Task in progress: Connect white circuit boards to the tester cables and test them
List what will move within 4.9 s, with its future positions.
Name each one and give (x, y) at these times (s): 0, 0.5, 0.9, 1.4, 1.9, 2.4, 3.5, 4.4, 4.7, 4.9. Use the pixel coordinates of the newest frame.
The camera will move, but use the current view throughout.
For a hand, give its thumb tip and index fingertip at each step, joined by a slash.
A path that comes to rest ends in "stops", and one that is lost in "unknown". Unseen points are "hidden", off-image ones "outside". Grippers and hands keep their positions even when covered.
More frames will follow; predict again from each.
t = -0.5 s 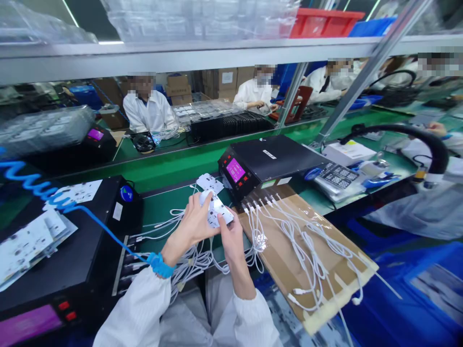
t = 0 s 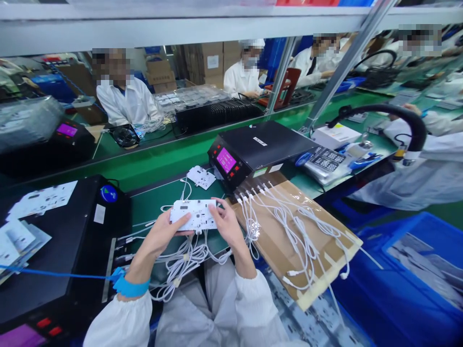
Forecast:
white circuit board: (194, 214) (183, 200) (178, 199) (179, 200) (179, 202) (180, 203) (185, 205) (200, 212) stops
white USB cable: (210, 251) (210, 243) (208, 245) (209, 249) (211, 250) (212, 251) (215, 252) (208, 262) stops
left hand: (193, 214)/(190, 208) (182, 202)/(177, 196) (179, 201)/(174, 194) (180, 202)/(174, 195) (181, 204)/(176, 196) (182, 206)/(176, 197) (188, 209)/(180, 199) (202, 218)/(196, 209) (203, 218)/(198, 210) (204, 220)/(199, 212)
right hand: (211, 204)/(211, 200) (215, 210)/(214, 208) (199, 219)/(202, 218) (200, 219)/(201, 218) (204, 220)/(203, 219) (205, 222)/(203, 220) (209, 222)/(207, 222) (214, 209)/(211, 205) stops

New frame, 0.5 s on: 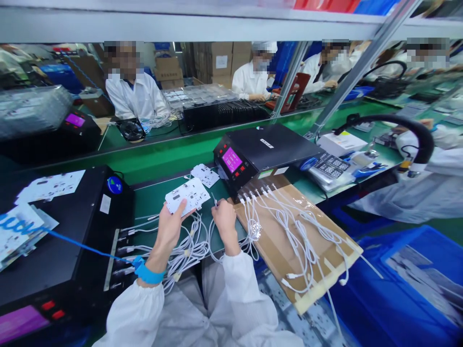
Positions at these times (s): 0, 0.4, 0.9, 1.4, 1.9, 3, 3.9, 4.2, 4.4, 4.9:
white circuit board: (187, 196) (184, 194) (184, 196) (185, 197) (185, 198) (190, 201) (205, 209) stops
white USB cable: (211, 241) (211, 242) (212, 246) (213, 247) (214, 248) (217, 250) (210, 259) stops
left hand: (187, 197)/(182, 192) (184, 196)/(179, 189) (185, 198)/(179, 190) (187, 199)/(181, 192) (188, 201)/(180, 193) (193, 205)/(185, 195) (206, 215)/(200, 206) stops
right hand: (218, 208)/(216, 207) (203, 216)/(205, 215) (204, 216)/(205, 215) (207, 217)/(207, 216) (208, 219)/(207, 217) (213, 220)/(210, 220) (219, 207)/(216, 203) (219, 206)/(216, 203) (218, 208)/(216, 204) (216, 204)/(213, 202)

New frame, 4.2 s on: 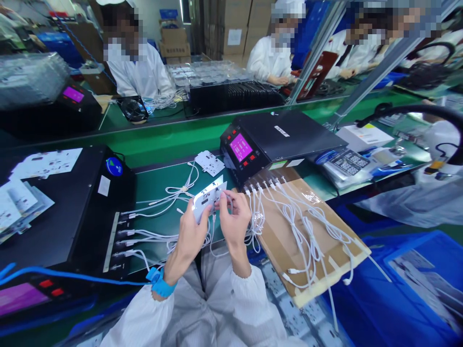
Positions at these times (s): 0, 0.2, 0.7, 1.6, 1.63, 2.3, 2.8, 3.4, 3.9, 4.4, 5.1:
white circuit board: (208, 197) (210, 197) (209, 196) (215, 195) (215, 195) (227, 201) stops
white circuit board: (215, 198) (216, 197) (215, 197) (179, 187) (179, 188) (205, 198) (259, 227) (262, 226) (260, 227) (263, 231) (275, 237)
white USB cable: (211, 249) (211, 249) (210, 250) (212, 246) (213, 246) (227, 245) stops
white USB cable: hidden hidden hidden hidden hidden (294, 240) (306, 249) (309, 244) (309, 244) (311, 246) (304, 240)
left hand: (211, 204)/(205, 195) (212, 207)/(206, 197) (210, 205)/(207, 194) (171, 191)/(173, 185) (170, 192)/(173, 185) (203, 204)/(198, 191) (261, 235)/(247, 218) (263, 232)/(247, 208) (261, 233)/(246, 210) (266, 238)/(249, 213) (280, 245)/(264, 224)
right hand: (224, 195)/(221, 192) (223, 197)/(221, 194) (221, 193)/(218, 191) (228, 188)/(228, 187) (228, 188)/(228, 187) (223, 217)/(228, 203) (315, 275)/(295, 267) (301, 254)/(295, 249) (298, 254)/(296, 250) (298, 255)/(296, 250) (363, 226)/(333, 236)

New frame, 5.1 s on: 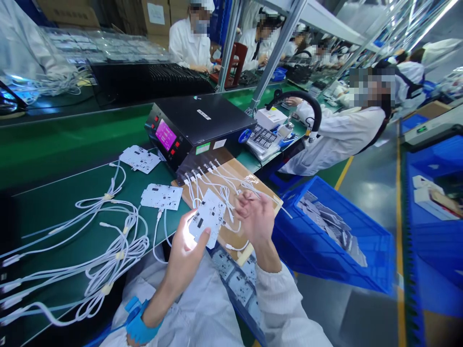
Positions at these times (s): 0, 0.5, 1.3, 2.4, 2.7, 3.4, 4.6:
white circuit board: (207, 218) (203, 227) (202, 228) (214, 222) (219, 226) (219, 233) (216, 220)
white circuit board: (140, 159) (140, 159) (140, 159) (140, 159) (140, 159) (143, 158) (126, 160)
white USB cable: (229, 212) hidden hidden hidden (195, 217) (199, 210) (194, 225)
white USB cable: hidden hidden hidden hidden hidden (248, 209) (260, 223)
left hand: (209, 224)/(198, 209) (211, 228)/(203, 208) (213, 230)/(208, 210) (211, 229)/(209, 213) (191, 221)/(196, 210) (145, 159)/(132, 152) (126, 165)/(115, 155)
right hand: (262, 186)/(249, 200) (216, 205)/(211, 202) (215, 208)/(209, 209) (219, 252)/(215, 239) (231, 249)/(222, 244) (230, 254)/(228, 243) (268, 251)/(260, 253)

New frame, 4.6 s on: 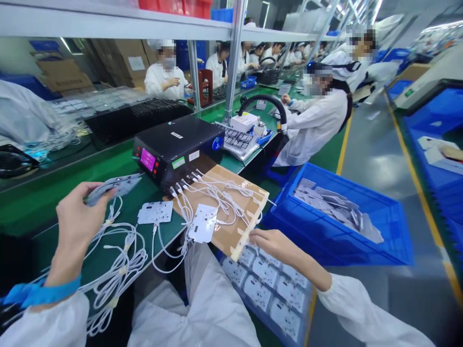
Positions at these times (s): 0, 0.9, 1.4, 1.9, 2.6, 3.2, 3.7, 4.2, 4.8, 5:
white circuit board: (114, 187) (139, 226) (159, 215) (160, 214) (160, 213) (177, 220) (187, 223) (190, 221) (194, 219) (195, 219)
white USB cable: (242, 217) (222, 203) (211, 217) (211, 215) (211, 214) (216, 236) hidden hidden hidden hidden
left hand: (115, 190)/(106, 185) (136, 221)/(131, 222) (149, 211)/(147, 209) (153, 215)/(141, 208) (155, 216)/(138, 203) (183, 226)/(171, 210) (194, 233)/(189, 214) (196, 233)/(192, 213) (198, 232)/(198, 211) (200, 232)/(200, 211)
right hand: (254, 241)/(248, 244) (228, 212)/(227, 210) (193, 237)/(187, 235) (195, 233)/(190, 228) (191, 233)/(190, 228) (210, 210)/(211, 211) (198, 214)/(192, 214) (202, 213)/(197, 213) (207, 213)/(203, 212) (207, 214)/(203, 212)

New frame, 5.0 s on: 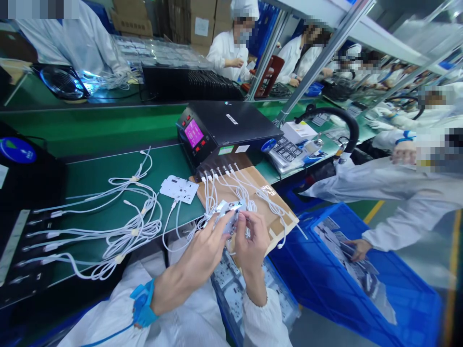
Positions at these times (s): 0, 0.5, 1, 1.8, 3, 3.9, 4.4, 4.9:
white circuit board: (229, 218) (231, 218) (233, 219) (242, 216) (237, 246) (260, 242) stops
white USB cable: hidden hidden hidden (251, 244) (258, 246) hidden hidden (262, 257)
white USB cable: (273, 203) (273, 203) (273, 203) (273, 203) (273, 203) (270, 211) (269, 211) (266, 219)
left hand: (227, 233)/(235, 212) (230, 231)/(233, 208) (234, 226)/(237, 221) (236, 222)/(233, 218) (234, 208)/(219, 188) (241, 206)/(219, 192) (238, 208)/(220, 192) (243, 208)/(219, 190)
right hand: (242, 218)/(238, 214) (245, 215)/(241, 213) (250, 216)/(246, 213) (245, 249)/(241, 247) (262, 265)/(259, 253) (260, 226)/(255, 218) (258, 227)/(252, 221) (280, 236)/(283, 233)

